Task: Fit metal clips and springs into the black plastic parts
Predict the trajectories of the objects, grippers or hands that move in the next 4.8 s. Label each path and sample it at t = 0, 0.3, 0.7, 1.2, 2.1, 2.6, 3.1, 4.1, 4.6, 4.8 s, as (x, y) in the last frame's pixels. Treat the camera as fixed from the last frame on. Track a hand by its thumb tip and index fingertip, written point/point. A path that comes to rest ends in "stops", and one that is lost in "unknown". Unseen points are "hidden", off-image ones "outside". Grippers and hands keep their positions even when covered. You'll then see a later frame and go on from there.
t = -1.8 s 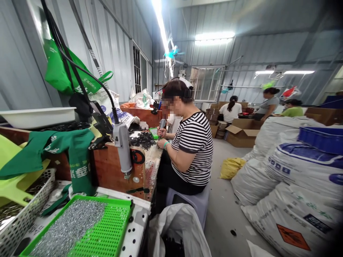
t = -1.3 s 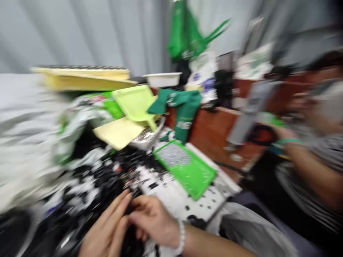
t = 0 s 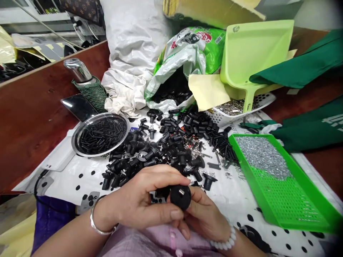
black flanged plastic part: (181, 196) (177, 196) (175, 202) (174, 182) (170, 173) (168, 173) (170, 168) hidden hidden hidden
left hand: (178, 215)/(197, 183) (176, 208)/(201, 187) (176, 204)/(201, 191) (168, 173)/(177, 168) (163, 162)/(171, 159) (163, 164)/(170, 162) (162, 168)/(169, 154) (160, 174)/(168, 159) (163, 167)/(169, 154) (161, 165)/(166, 153)
right hand: (183, 197)/(172, 207) (181, 198)/(172, 202) (180, 200)/(170, 204) (177, 189)/(174, 180) (174, 181)/(172, 170) (172, 177)/(173, 188) (174, 171)/(174, 183) (195, 168)/(187, 170) (183, 167)/(179, 162) (162, 171)/(165, 166)

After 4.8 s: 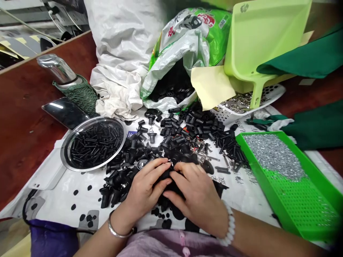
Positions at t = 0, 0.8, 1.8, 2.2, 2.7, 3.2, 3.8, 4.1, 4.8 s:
black flanged plastic part: (170, 171) (157, 176) (169, 181) (170, 183) (168, 184) (175, 191) (167, 213) (169, 218) (171, 211)
left hand: (167, 178)/(172, 165) (149, 179)/(152, 163) (161, 188)/(165, 171) (163, 187)/(169, 170) (162, 192)/(167, 175) (167, 203)/(180, 183) (172, 247)/(178, 192) (174, 254)/(179, 199) (166, 211)/(182, 191)
right hand: (169, 187)/(171, 178) (162, 182)/(159, 172) (175, 187)/(169, 179) (174, 191)/(170, 179) (172, 181)/(174, 191) (178, 188)/(174, 198) (168, 222)/(165, 222) (168, 223)/(163, 221) (172, 212)/(164, 202)

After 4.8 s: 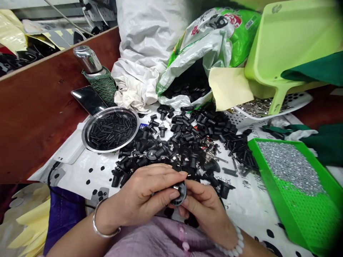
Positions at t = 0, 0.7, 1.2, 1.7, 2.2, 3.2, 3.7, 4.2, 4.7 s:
black flanged plastic part: (178, 193) (187, 185) (188, 177) (191, 174) (191, 171) (166, 164) hidden hidden hidden
left hand: (175, 192)/(193, 175) (181, 183)/(195, 170) (177, 178)/(192, 164) (180, 180)/(194, 169) (179, 177)/(192, 165) (156, 167)/(164, 155) (154, 163)/(163, 153) (144, 149)/(150, 139) (135, 140)/(134, 131)
right hand: (178, 196)/(172, 187) (190, 190)/(181, 187) (193, 183)/(184, 183) (193, 178)/(187, 183) (191, 177)/(186, 179) (196, 165)/(191, 165) (200, 146)/(194, 141) (190, 140)/(178, 135) (193, 144)/(182, 146)

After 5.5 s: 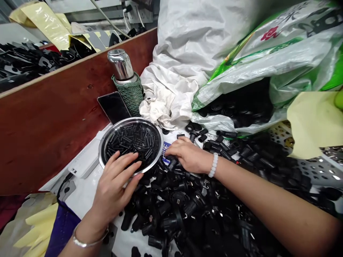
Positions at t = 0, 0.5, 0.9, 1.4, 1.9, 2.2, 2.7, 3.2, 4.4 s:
left hand: (136, 177)/(141, 167) (141, 193)/(138, 173) (152, 192)/(150, 167) (160, 194)/(159, 167) (161, 195)/(160, 169) (160, 199)/(158, 171) (151, 220)/(153, 193) outside/(184, 255) outside
right hand: (178, 157)/(165, 158) (200, 147)/(187, 146) (206, 148)/(194, 146) (193, 164)/(190, 168) (186, 171)/(194, 172) (184, 171)/(189, 169) (191, 192)/(186, 189) outside outside/(193, 256)

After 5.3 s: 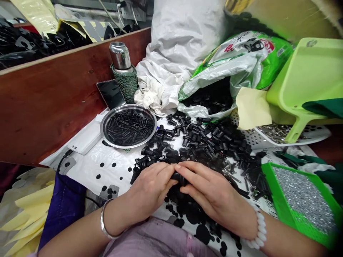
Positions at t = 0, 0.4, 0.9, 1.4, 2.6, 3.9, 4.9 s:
black flanged plastic part: (179, 178) (186, 180) (187, 190) (184, 176) (192, 154) (176, 150) (192, 161)
left hand: (173, 179)/(180, 170) (178, 182)/(182, 173) (183, 193)/(184, 190) (178, 176)/(182, 168) (182, 170)/(185, 146) (169, 154)/(169, 141) (182, 171)/(178, 142)
right hand: (185, 186)/(175, 167) (189, 192)/(183, 166) (193, 203)/(184, 177) (186, 183)/(180, 164) (186, 161)/(180, 154) (179, 154)/(177, 151) (196, 164)/(188, 165)

